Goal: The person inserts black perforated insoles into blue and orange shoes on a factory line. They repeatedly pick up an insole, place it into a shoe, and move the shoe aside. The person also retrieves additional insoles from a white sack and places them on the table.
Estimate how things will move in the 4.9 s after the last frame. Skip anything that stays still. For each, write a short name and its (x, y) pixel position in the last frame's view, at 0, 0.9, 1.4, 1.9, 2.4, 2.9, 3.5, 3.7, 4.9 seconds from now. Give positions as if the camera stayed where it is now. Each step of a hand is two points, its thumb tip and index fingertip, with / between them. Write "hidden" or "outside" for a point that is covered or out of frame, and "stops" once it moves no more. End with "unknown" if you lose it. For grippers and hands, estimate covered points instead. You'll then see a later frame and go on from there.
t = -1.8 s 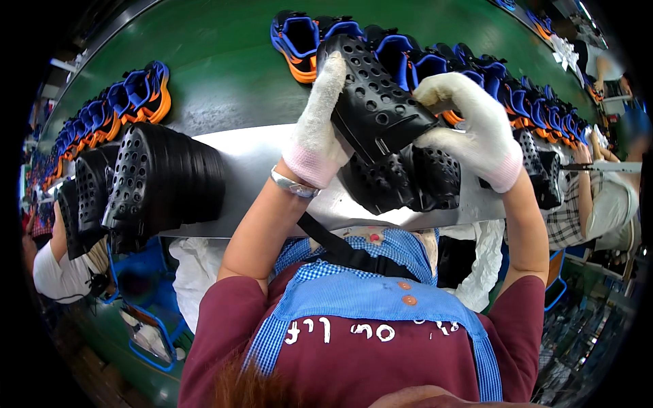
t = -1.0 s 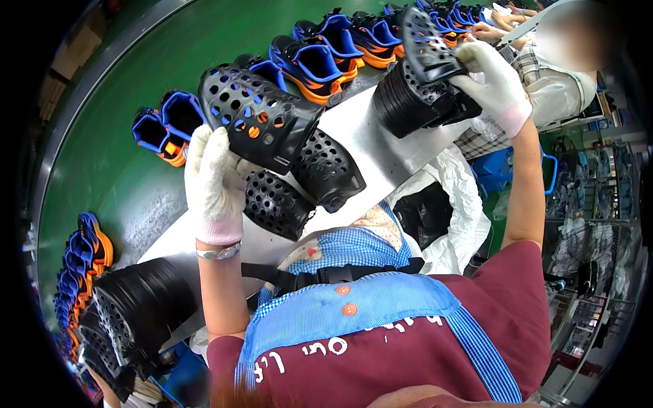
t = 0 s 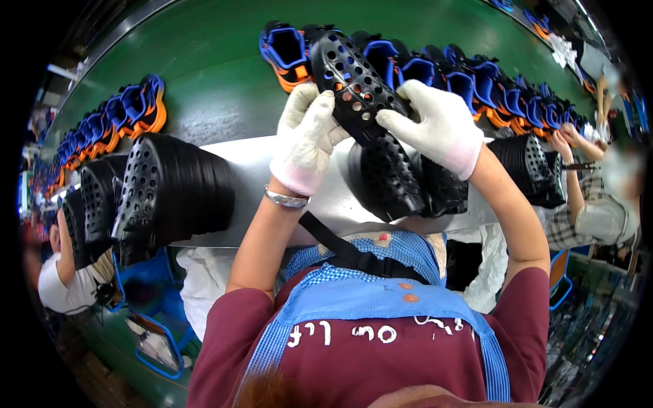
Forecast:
black perforated insole: (352, 87) (303, 73) (279, 92) (276, 83) (279, 82) (321, 98) (350, 158) (338, 158) hidden
blue and orange shoe: (286, 56) (286, 56) (286, 56) (286, 56) (286, 56) (286, 56) (286, 56) (286, 56) (231, 75)
left hand: (324, 96)/(329, 90) (296, 86)/(297, 74) (264, 69)/(284, 68) (260, 68)/(276, 65) (258, 74)/(270, 64) (291, 77)/(310, 63) (317, 88)/(329, 88) (295, 72)/(313, 94) (270, 93)/(263, 94)
right hand: (380, 120)/(405, 107) (318, 104)/(344, 92) (296, 109)/(322, 100) (281, 98)/(305, 101) (287, 103)/(320, 87) (332, 129)/(347, 88) (359, 188)/(372, 158) (343, 174)/(359, 160) (247, 75)/(249, 71)

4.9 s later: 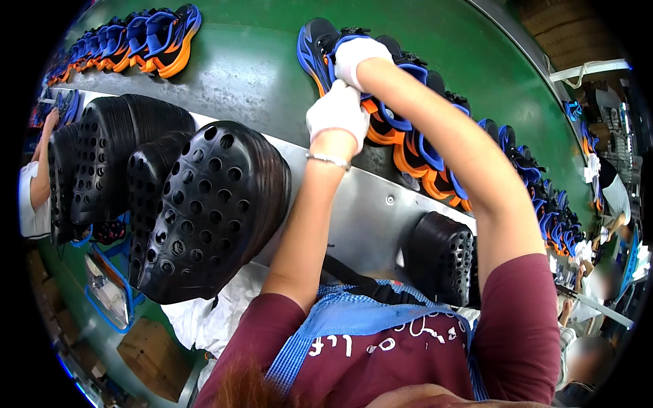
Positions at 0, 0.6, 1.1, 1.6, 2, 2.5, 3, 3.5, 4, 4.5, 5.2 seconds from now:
black perforated insole: hidden hidden hidden hidden (551, 284) (542, 274) (569, 260) (447, 168) (430, 123) hidden hidden
blue and orange shoe: (321, 56) (315, 62) (325, 57) (303, 56) stops
blue and orange shoe: (386, 114) (386, 114) (386, 114) (420, 114) (410, 108) (403, 103) (393, 77) (393, 77) (389, 79) (377, 78) (365, 78)
blue and orange shoe: (439, 171) (439, 171) (439, 171) (470, 156) (473, 151) stops
left hand: (362, 107)/(352, 101) (362, 107)/(347, 107) (348, 94)/(336, 77) (416, 143)/(399, 134) (407, 133)/(384, 127) (400, 135)/(402, 108) (480, 171)/(478, 139) (448, 164)/(453, 160) (412, 144)/(399, 125) (408, 146)/(392, 139) (401, 141)/(384, 136)
right hand: (344, 70)/(345, 65) (341, 55)/(338, 53) (424, 127)/(435, 120) (470, 187)/(475, 176) (561, 279)/(563, 273) (532, 290)/(541, 290) (552, 287)/(568, 278) (463, 205)/(475, 192) (454, 131)/(466, 132) (392, 104)/(396, 102) (385, 93)/(384, 85)

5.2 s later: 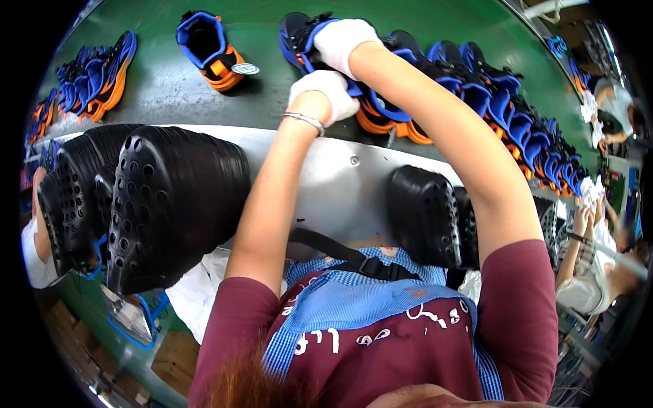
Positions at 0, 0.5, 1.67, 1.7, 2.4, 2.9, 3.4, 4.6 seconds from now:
black perforated insole: hidden hidden (563, 206) (560, 198) (356, 89) (352, 58) hidden hidden
blue and orange shoe: (306, 46) (270, 41) (241, 52) stops
blue and orange shoe: (377, 107) (377, 107) (377, 107) (377, 107) (377, 107) (330, 46) (319, 46) (281, 40)
left hand: (353, 100)/(337, 99) (279, 68)/(266, 49) (409, 110)/(410, 88) (425, 115)/(425, 91) (343, 56)/(345, 55) (364, 102)/(354, 92) (365, 103)/(349, 97) (316, 69)/(307, 44)
right hand: (324, 55)/(323, 48) (553, 178)/(553, 168) (550, 242)/(566, 231) (544, 240)/(563, 228) (369, 128)/(388, 115) (375, 67)/(392, 62) (334, 61)/(334, 57) (545, 239)/(553, 236)

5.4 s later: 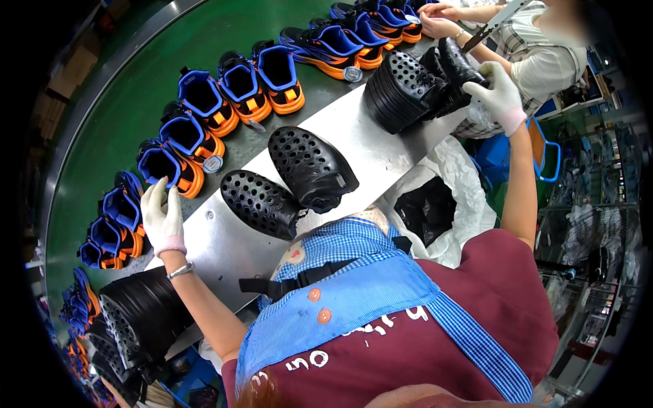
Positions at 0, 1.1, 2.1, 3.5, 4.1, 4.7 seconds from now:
black perforated insole: (459, 64) (159, 185) hidden hidden hidden hidden
blue and orange shoe: (168, 168) (168, 168) (145, 180) (133, 207) stops
blue and orange shoe: (192, 138) (192, 138) (192, 138) (159, 160) (175, 160) (169, 168)
blue and orange shoe: (208, 102) (208, 102) (208, 102) (191, 123) (193, 129) (193, 129)
left hand: (172, 189)/(164, 178) (148, 180)/(175, 170) (190, 187)/(187, 191) (193, 169)/(185, 164) (202, 175)/(194, 180) (184, 191)/(171, 170)
right hand: (464, 85)/(478, 72) (168, 184)/(183, 160) (153, 189)/(165, 175) (212, 142)/(215, 130) (432, 63)/(431, 56) (442, 100)/(443, 79)

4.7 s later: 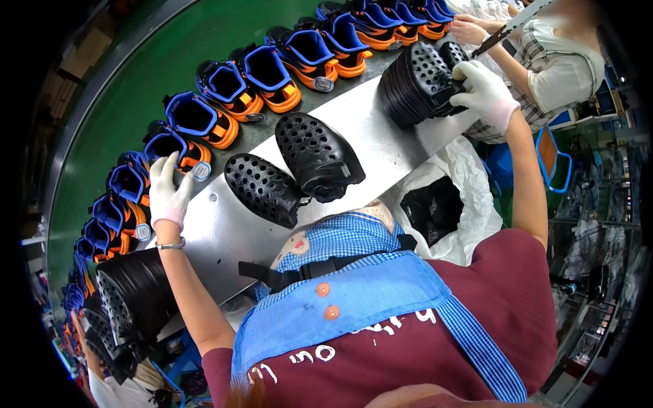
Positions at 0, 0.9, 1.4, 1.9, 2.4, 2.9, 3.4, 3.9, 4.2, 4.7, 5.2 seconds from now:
black perforated insole: (456, 61) (175, 177) (170, 159) hidden hidden hidden hidden hidden hidden hidden hidden
blue and orange shoe: (173, 150) (153, 159) (153, 159) (149, 162) (152, 161) (154, 163) (156, 165) (155, 169) (144, 171) (131, 186) (131, 186)
left hand: (187, 174)/(175, 153) (156, 171)/(160, 159) (173, 174)/(170, 172) (190, 162)/(186, 162) (194, 165)/(194, 166) (194, 167)/(195, 169) (195, 168)/(192, 174) (173, 177)/(168, 185) (152, 180)/(137, 175) (175, 171)/(165, 162) (188, 170)/(179, 162)
right hand: (456, 99)/(459, 77) (191, 193)/(202, 161) (177, 154)/(192, 135) (161, 165)/(171, 152) (165, 159)/(167, 156) (163, 158)/(165, 155) (166, 154)/(165, 154) (207, 100)/(217, 86) (466, 63)/(473, 59) (465, 87)/(479, 77) (461, 86)/(478, 73)

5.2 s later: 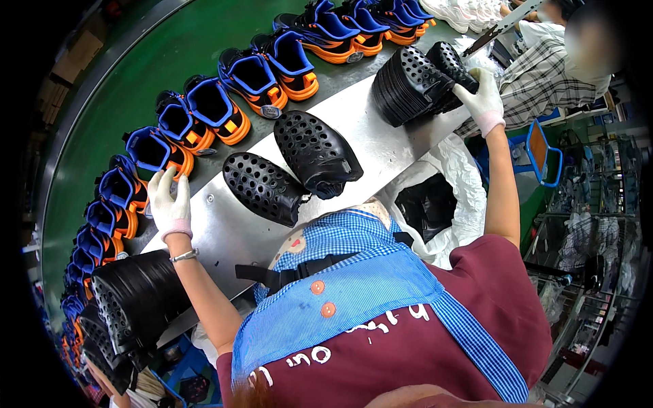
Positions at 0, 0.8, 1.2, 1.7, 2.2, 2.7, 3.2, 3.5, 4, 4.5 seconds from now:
black perforated insole: (451, 65) (467, 60) (294, 66) (163, 175) (150, 166) hidden hidden hidden hidden hidden
blue and orange shoe: (158, 151) (158, 151) (158, 151) (158, 151) (139, 159) (140, 165) (136, 168) (136, 176) (129, 173) (129, 173)
blue and orange shoe: (184, 122) (184, 122) (184, 122) (184, 122) (184, 122) (184, 122) (184, 122) (184, 122) (180, 137) (187, 143)
left hand: (180, 177)/(171, 168) (175, 179)/(167, 170) (195, 153)/(192, 128) (150, 181)/(163, 165) (150, 171)/(148, 179) (172, 172)/(173, 178) (172, 169)/(172, 179) (165, 175)/(161, 180) (198, 146)/(191, 145) (177, 142)/(156, 132)
right hand: (457, 86)/(474, 74) (479, 78)/(489, 73) (338, 93)/(338, 55) (172, 187)/(182, 161) (148, 166)/(167, 143) (147, 175)/(155, 161) (143, 168)/(144, 163) (146, 168)/(156, 149) (226, 126)/(230, 112) (365, 53)/(366, 45)

